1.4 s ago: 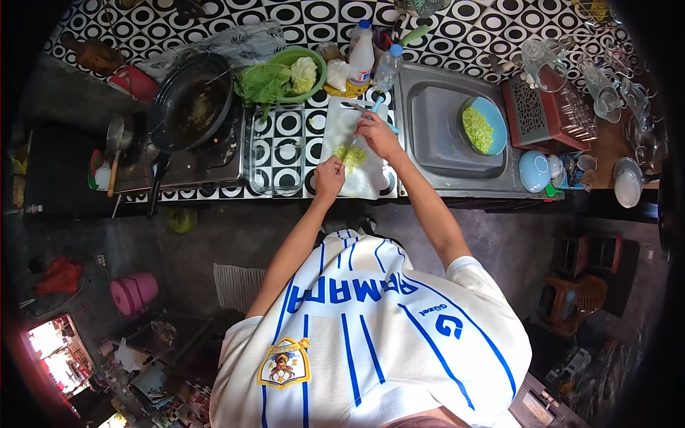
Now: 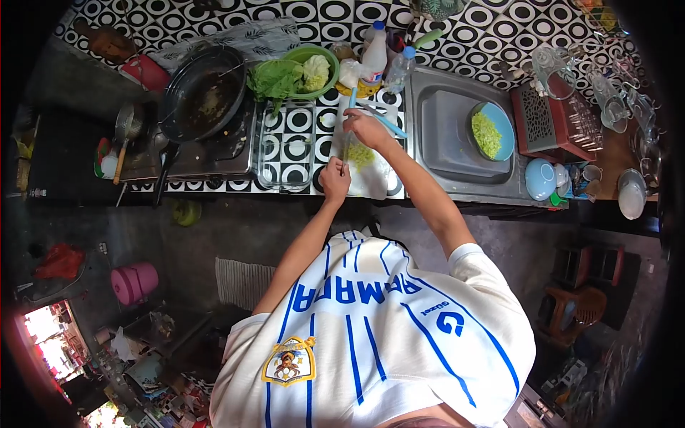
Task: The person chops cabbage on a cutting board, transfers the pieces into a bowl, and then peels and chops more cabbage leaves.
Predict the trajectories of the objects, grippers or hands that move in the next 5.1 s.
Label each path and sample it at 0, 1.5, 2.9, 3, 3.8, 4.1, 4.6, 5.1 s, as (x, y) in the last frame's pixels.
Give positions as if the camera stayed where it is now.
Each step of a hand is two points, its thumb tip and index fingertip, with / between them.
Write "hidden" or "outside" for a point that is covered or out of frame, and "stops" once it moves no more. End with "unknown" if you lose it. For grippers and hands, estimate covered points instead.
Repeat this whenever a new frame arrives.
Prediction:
cleaver with blue handle: (348, 135) (370, 142) (376, 144) (376, 144) (366, 148) (365, 151) (364, 154) (364, 158)
left hand: (348, 165)/(343, 166) (340, 135)/(343, 134) (334, 154)/(340, 148) (333, 159)/(339, 151) (337, 150)/(343, 142) (336, 151)/(340, 149) stops
right hand: (356, 130)/(347, 130) (380, 145)/(377, 141) (387, 159)/(390, 153) (386, 159)/(389, 153) (376, 149)/(374, 145) (376, 154)/(372, 149) (376, 155)/(371, 153) (374, 161)/(370, 157)

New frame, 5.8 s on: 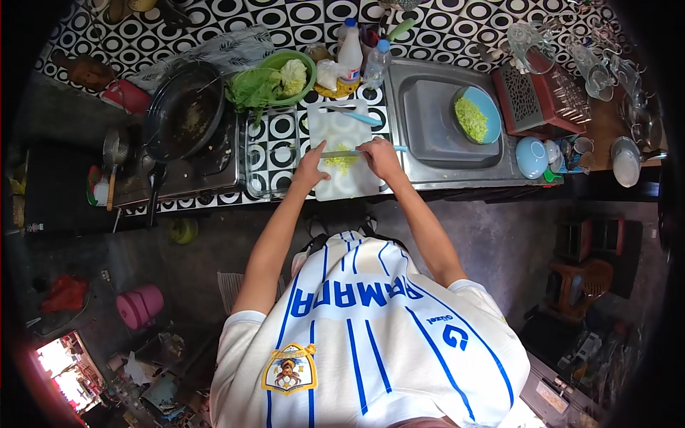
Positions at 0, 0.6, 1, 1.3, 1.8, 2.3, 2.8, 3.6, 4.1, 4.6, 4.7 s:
left hand: (328, 178)/(324, 141) (332, 177)/(319, 146) (330, 179)/(320, 152) (330, 176)/(319, 149) (324, 165)/(325, 162) (327, 160)/(328, 157) stops
right hand: (366, 153)/(359, 149) (377, 171)/(370, 151) (365, 170)/(363, 143) (362, 164)/(358, 146) (363, 156)/(364, 153) (368, 150)/(366, 150) (363, 154)/(365, 154) (358, 141)/(358, 140) (358, 140)/(357, 140) (361, 152)/(363, 151) (362, 154)/(363, 153)

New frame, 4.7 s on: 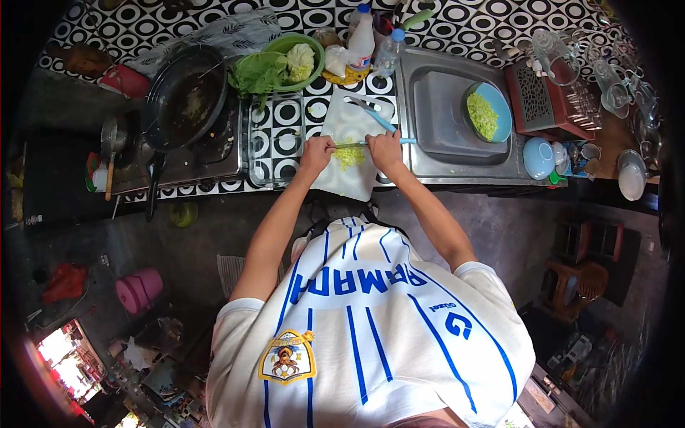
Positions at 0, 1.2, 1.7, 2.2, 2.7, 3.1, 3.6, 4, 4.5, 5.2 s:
cleaver with blue handle: (359, 144) (360, 154) (357, 163) (363, 151) (366, 131) (349, 141) (341, 146) (334, 145) (337, 147) (346, 145)
small knife with blue handle: (374, 113) (374, 113) (374, 113) (374, 113) (374, 113) (374, 113) (392, 122) (378, 115) (392, 128) (392, 132)
left hand: (334, 149)/(333, 147) (332, 151)/(333, 146) (328, 153)/(332, 149) (326, 163)/(327, 145) (335, 172)/(329, 155) (349, 147)/(346, 146) (334, 145)/(334, 147) (329, 146)/(328, 144) (330, 146)/(330, 143) (341, 146)/(335, 139)
right hand: (369, 145)/(371, 144) (374, 157)/(375, 153) (375, 174)/(373, 167) (375, 165)/(382, 165) (384, 146)/(388, 131) (367, 163)/(370, 139) (390, 128)/(384, 120) (388, 117)/(380, 111) (399, 142)/(400, 134) (369, 155)/(377, 145)

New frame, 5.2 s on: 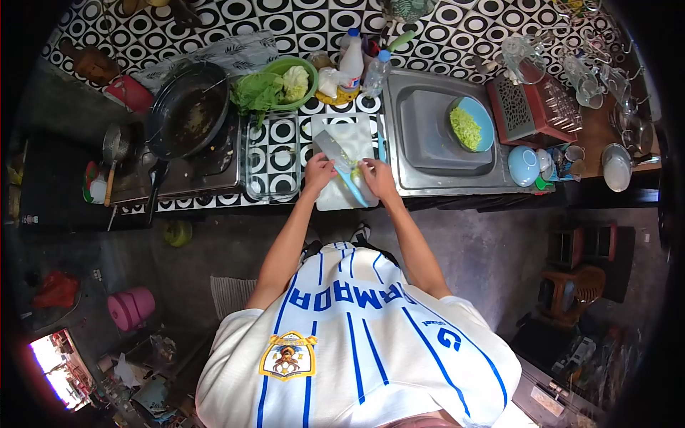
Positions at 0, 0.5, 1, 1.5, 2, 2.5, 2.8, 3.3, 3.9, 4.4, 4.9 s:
cleaver with blue handle: (338, 160) (359, 157) (367, 156) (367, 157) (364, 182) (436, 150) (461, 131) (481, 117) (486, 125) (484, 127) (474, 136)
white plastic cutting board: (345, 164) (341, 163) (346, 164) (344, 166) (366, 142) (435, 128) (443, 122) (444, 117) (445, 116) (444, 114) (440, 110)
pile of chopped cabbage: (354, 173) (354, 173) (344, 173) (337, 177) (371, 151) (461, 139) (499, 135) (508, 126) hidden hidden hidden
left hand: (334, 161)/(328, 155) (330, 181)/(317, 164) (321, 176)/(310, 162) (317, 174)/(320, 169) (337, 154)/(344, 149) (413, 142)/(417, 135) (430, 132)/(424, 127) (428, 121)/(429, 119) (430, 120)/(432, 117) (429, 120)/(430, 116) (428, 118)/(427, 113)
right hand: (360, 167)/(367, 158) (366, 184)/(381, 165) (363, 184)/(383, 163) (363, 187)/(380, 174) (382, 213)/(386, 206) (450, 177)/(452, 176) (471, 156)/(472, 157) (487, 137)/(487, 137) (490, 141)/(490, 141) (487, 140)/(487, 141) (484, 161)/(485, 159)

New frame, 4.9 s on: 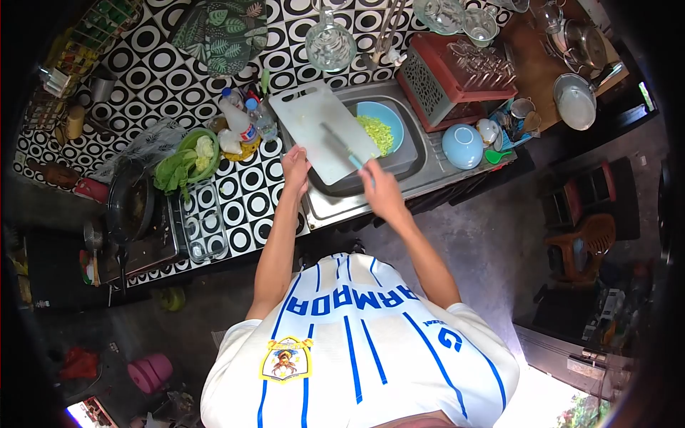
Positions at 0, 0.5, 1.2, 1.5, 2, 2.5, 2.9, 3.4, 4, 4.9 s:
cleaver with blue handle: (342, 149) (362, 149) (369, 139) (369, 138) (373, 124) (359, 130) (379, 132) (373, 134) (299, 187) (274, 197)
white plastic cutting board: (324, 131) (318, 127) (328, 135) (327, 133) (331, 130) (329, 130) (320, 138) (315, 148) (286, 208) (264, 216)
left hand: (304, 147)/(306, 141) (299, 145)/(301, 140) (303, 152)/(303, 146) (304, 151)/(306, 145) (305, 147)/(307, 141) (307, 145)/(308, 139) (293, 156)/(295, 150) (286, 168)/(289, 163) (255, 230)/(258, 223) (248, 239)/(243, 231)
right hand: (363, 171)/(366, 168) (378, 172)/(384, 171) (380, 154)/(383, 153) (377, 154)/(381, 153) (378, 143)/(381, 142) (366, 149)/(370, 148) (381, 156)/(388, 151) (378, 156)/(382, 154) (312, 214)/(316, 205) (282, 219)/(286, 211)

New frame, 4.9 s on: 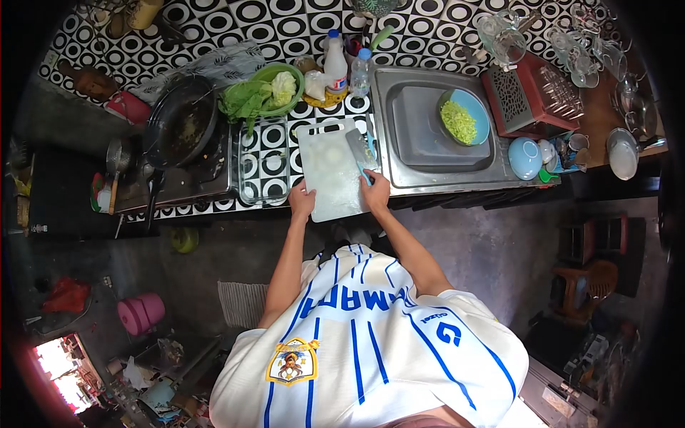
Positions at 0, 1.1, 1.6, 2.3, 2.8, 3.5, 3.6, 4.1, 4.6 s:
cleaver with blue handle: (361, 153) (360, 144) (364, 139) (327, 172) stops
white plastic cutting board: (334, 170) (328, 159) (328, 157) (329, 165) stops
small pale green cabbage wedge: hidden hidden hidden (279, 100) (274, 96) (312, 118) (308, 120) (303, 124) (300, 127)
left hand: (315, 191)/(309, 181) (334, 196)/(314, 167) (335, 192)/(315, 168) (265, 142)/(263, 134) (257, 148)/(258, 137) (309, 135)/(304, 112) (314, 138)/(308, 115) (312, 144)/(307, 130) (310, 148)/(300, 130)
right hand: (362, 178)/(366, 171) (354, 175)/(358, 168) (352, 166)/(360, 159) (277, 105)/(288, 90) (280, 100)/(281, 91) (324, 119)/(334, 99) (317, 126)/(334, 101) (314, 134)/(313, 125) (310, 140)/(309, 133)

